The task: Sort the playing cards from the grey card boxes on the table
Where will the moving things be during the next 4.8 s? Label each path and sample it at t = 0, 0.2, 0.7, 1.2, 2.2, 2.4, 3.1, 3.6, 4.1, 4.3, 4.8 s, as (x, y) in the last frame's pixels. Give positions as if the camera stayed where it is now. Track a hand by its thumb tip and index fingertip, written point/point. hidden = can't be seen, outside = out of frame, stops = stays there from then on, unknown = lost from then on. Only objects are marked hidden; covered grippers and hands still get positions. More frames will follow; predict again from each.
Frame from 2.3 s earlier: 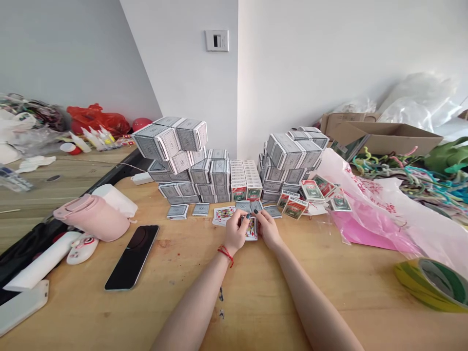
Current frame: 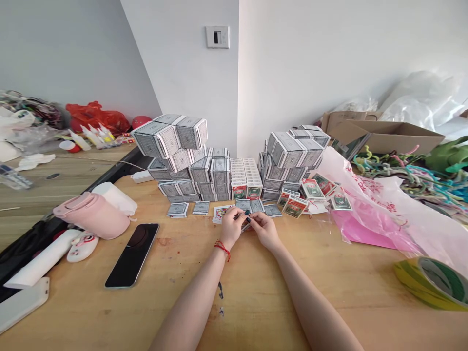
folded face playing cards: (246, 223) (244, 225) (246, 227) (246, 232) (248, 232) (248, 232) (250, 217) (247, 212) (248, 223) stops
right hand: (249, 220)/(249, 220) (250, 219)/(249, 221) (249, 219)/(249, 222) (250, 221)/(252, 225) (250, 219)/(252, 224) (251, 217)/(253, 224) (258, 211)/(257, 216) (251, 215)/(255, 217) stops

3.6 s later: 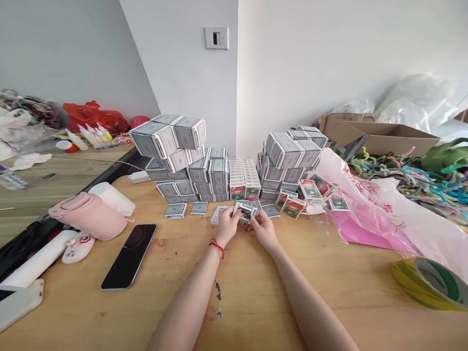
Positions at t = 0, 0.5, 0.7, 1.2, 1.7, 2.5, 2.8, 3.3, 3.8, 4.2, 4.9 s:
folded face playing cards: (245, 213) (246, 224) (247, 226) (246, 224) (241, 215) (244, 215) (247, 221) stops
right hand: (249, 216)/(253, 218) (251, 217)/(250, 218) (250, 217)/(248, 217) (252, 215)/(250, 215) (246, 227)/(244, 217) (247, 222)/(250, 221) (244, 223)/(245, 219) (252, 214)/(252, 219) (253, 216)/(256, 221) (254, 215)/(252, 216) (253, 219)/(251, 216)

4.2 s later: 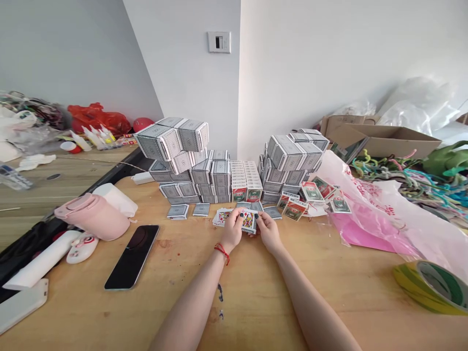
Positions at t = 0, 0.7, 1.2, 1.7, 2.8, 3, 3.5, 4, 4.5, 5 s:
left hand: (243, 217)/(248, 212) (243, 220)/(247, 217) (242, 220)/(247, 222) (241, 221)/(245, 224) (247, 215)/(248, 218) (247, 214)/(248, 219) (245, 215)/(249, 215) (248, 217)/(250, 218) stops
right hand: (256, 216)/(254, 218) (255, 220)/(253, 218) stops

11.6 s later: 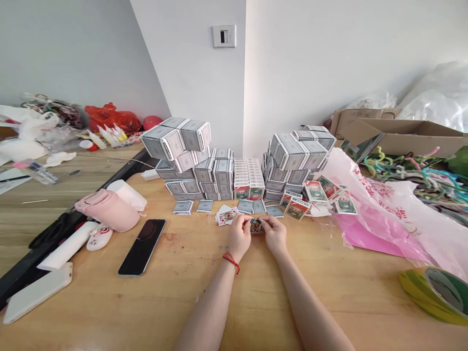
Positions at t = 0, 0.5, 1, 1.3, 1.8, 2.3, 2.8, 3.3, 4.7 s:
left hand: (249, 222)/(253, 222) (251, 221)/(251, 222) (249, 222)/(252, 215) (247, 221)/(250, 213) (249, 222)/(252, 211) (248, 220)/(253, 218) (250, 221)/(254, 218) (248, 221)/(252, 216) (257, 231)/(258, 230)
right hand: (261, 221)/(258, 223) (258, 221)/(257, 223) (260, 218)/(258, 217) (256, 221)/(256, 214) (259, 220)/(260, 213) (261, 219)/(259, 214) (262, 217)/(254, 217) (263, 216)/(255, 216) (267, 215)/(263, 210)

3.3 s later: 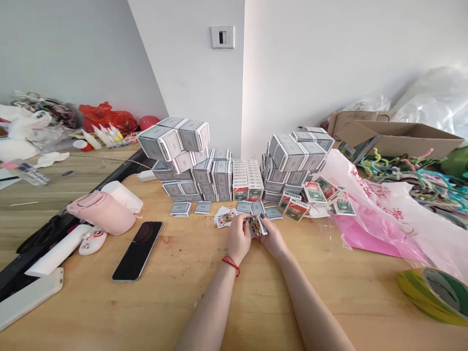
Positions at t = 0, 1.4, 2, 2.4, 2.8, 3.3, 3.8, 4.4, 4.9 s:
left hand: (247, 223)/(251, 218) (257, 232)/(257, 231) (255, 231)/(258, 213) (260, 233)/(260, 214) (260, 234)/(262, 215) (260, 234)/(260, 214) (260, 233)/(259, 215) (260, 234)/(259, 216) (260, 237)/(261, 217)
right hand: (262, 218)/(254, 218) (266, 217)/(262, 211) (261, 218)/(261, 212) (264, 217)/(262, 213) (266, 216)/(263, 213) (261, 218)/(261, 212) (260, 218)/(260, 213) (260, 219)/(260, 215) (262, 218)/(261, 218)

